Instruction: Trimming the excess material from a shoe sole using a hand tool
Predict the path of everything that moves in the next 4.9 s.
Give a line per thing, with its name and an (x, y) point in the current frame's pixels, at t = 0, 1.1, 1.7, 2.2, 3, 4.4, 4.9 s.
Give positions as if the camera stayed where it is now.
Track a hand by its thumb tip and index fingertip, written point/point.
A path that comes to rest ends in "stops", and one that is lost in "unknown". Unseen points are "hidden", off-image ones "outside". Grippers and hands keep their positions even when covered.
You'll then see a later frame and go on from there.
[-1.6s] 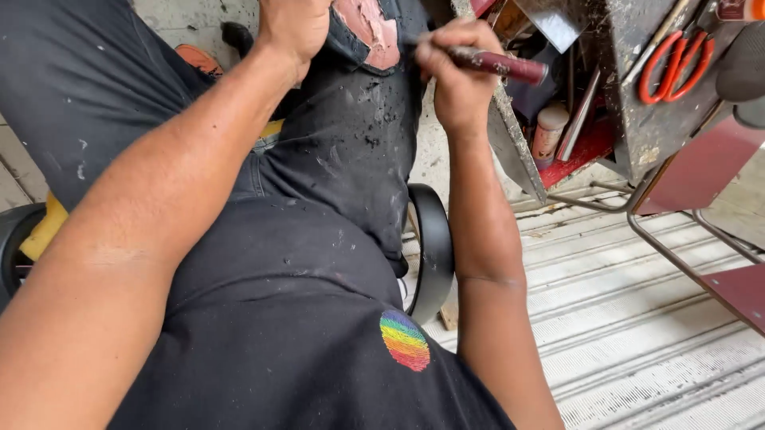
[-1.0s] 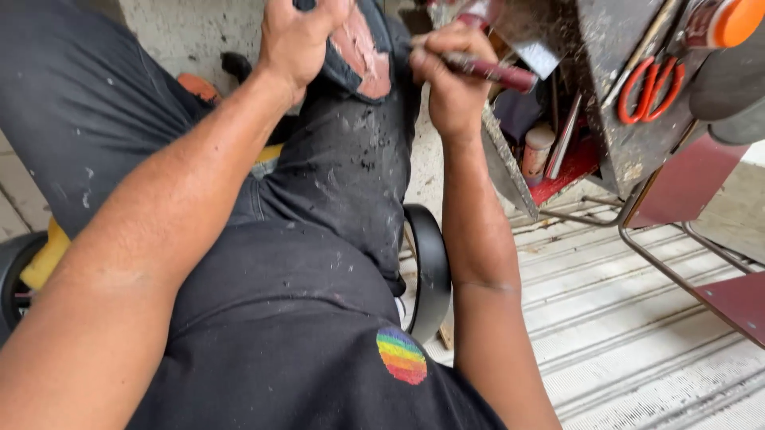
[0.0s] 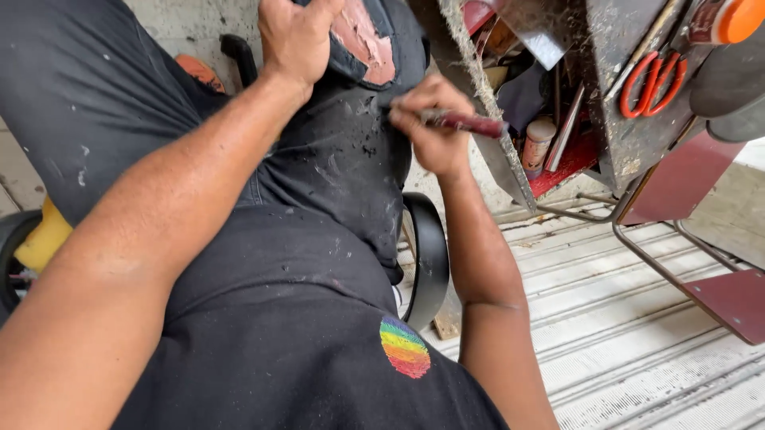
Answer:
black shoe with pink sole: (359, 36) (313, 65) (337, 63) (335, 67) (337, 73) (365, 49) (371, 55)
knife with dark red handle: (452, 121) (411, 135) (466, 91) (459, 100) (463, 84) (462, 112) (477, 86)
left hand: outside (307, 143)/(312, 80) (319, 84)/(347, 32) (323, 88)/(349, 28) (323, 78)/(351, 26) (380, 7)/(368, 1) (398, 15)/outside
right hand: (393, 106)/(408, 107) (375, 109)/(382, 98) (406, 79)/(425, 77) (403, 76)/(420, 81) (398, 69)/(415, 71) (400, 100)/(413, 96) (413, 74)/(427, 82)

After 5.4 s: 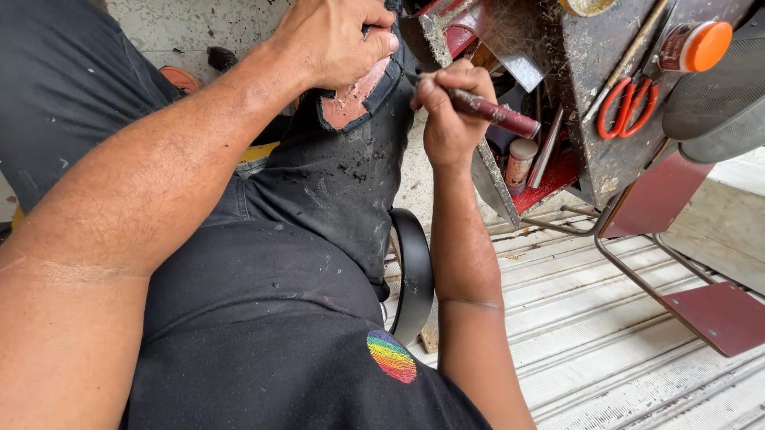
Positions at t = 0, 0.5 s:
knife with dark red handle: (478, 105) (469, 93)
right hand: (419, 85)/(435, 88) (405, 78)/(426, 83)

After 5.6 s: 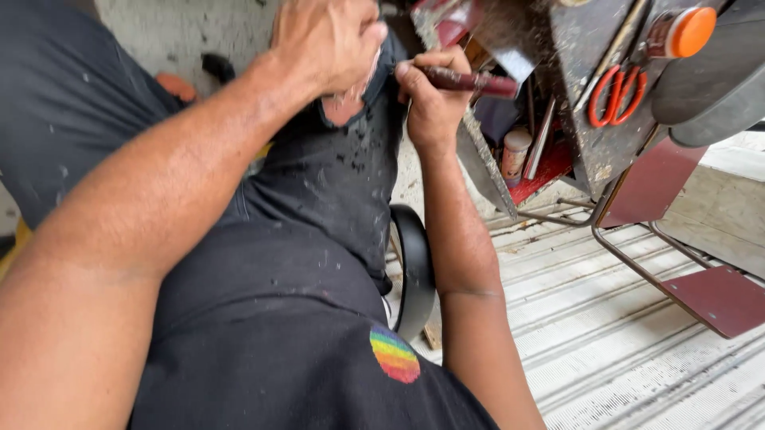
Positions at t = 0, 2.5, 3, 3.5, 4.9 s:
knife with dark red handle: (457, 79) (446, 98) (436, 105) (443, 112) (447, 94)
right hand: (397, 68)/(416, 71) (376, 94)/(394, 96) (371, 98)/(388, 103) (381, 108)/(402, 106) (390, 115)/(414, 91)

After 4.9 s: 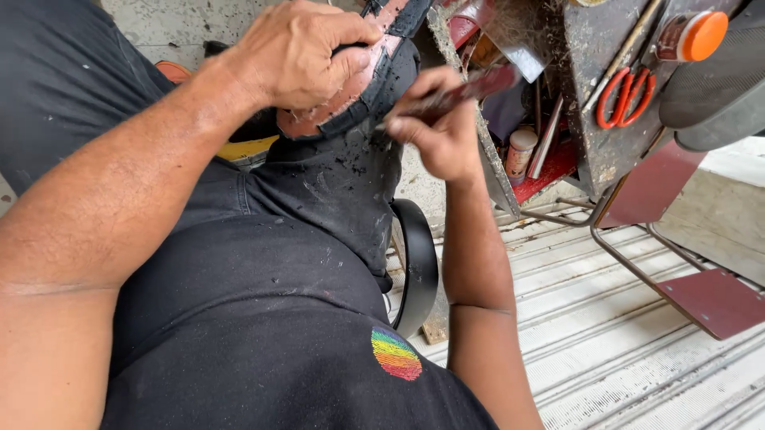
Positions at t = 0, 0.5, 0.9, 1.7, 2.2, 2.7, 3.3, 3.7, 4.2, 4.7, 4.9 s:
black shoe with pink sole: (356, 74) (371, 64) stops
knife with dark red handle: (452, 97) (472, 67) (470, 60) (467, 63) (459, 64) (451, 88) (450, 78) (444, 85) (455, 73) (460, 53) (454, 64)
left hand: (367, 56)/(376, 41) (361, 119)/(375, 43) (361, 127)/(383, 26) (361, 126)/(381, 36) (363, 125)/(378, 28) (362, 124)/(380, 28) (363, 123)/(375, 30) (363, 120)/(382, 27) (363, 121)/(386, 15) (366, 126)/(384, 13) (365, 126)/(378, 27)
right hand: (394, 117)/(419, 94) (407, 72)/(432, 65) (400, 71)/(426, 65) (399, 60)/(423, 58) (398, 57)/(422, 57) (390, 81)/(415, 80) (385, 80)/(410, 79) (380, 86)/(405, 81) (393, 73)/(419, 69) (396, 52)/(419, 56) (394, 56)/(418, 54)

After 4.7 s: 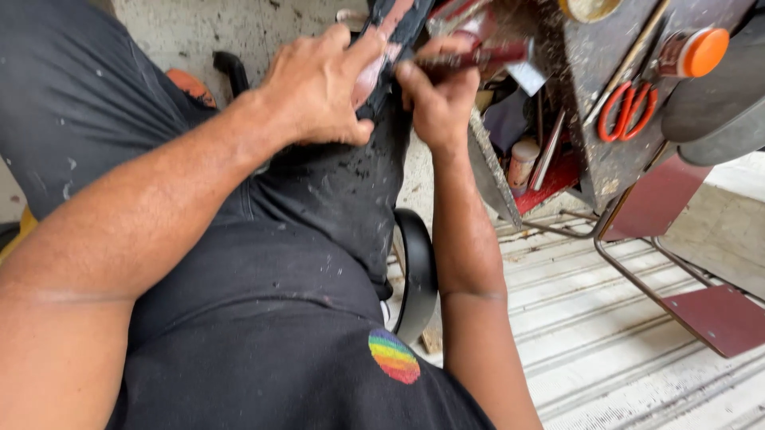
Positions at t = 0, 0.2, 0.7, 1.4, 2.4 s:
knife with dark red handle: (466, 59) (460, 69) (464, 63) (441, 104) (448, 91)
left hand: (370, 129)/(391, 17) (370, 129)/(384, 31) (370, 129)/(385, 30) stops
right hand: (402, 56)/(425, 60) (400, 60)/(424, 59) (402, 59)/(426, 57) (397, 64)/(402, 76) (395, 60)/(406, 79)

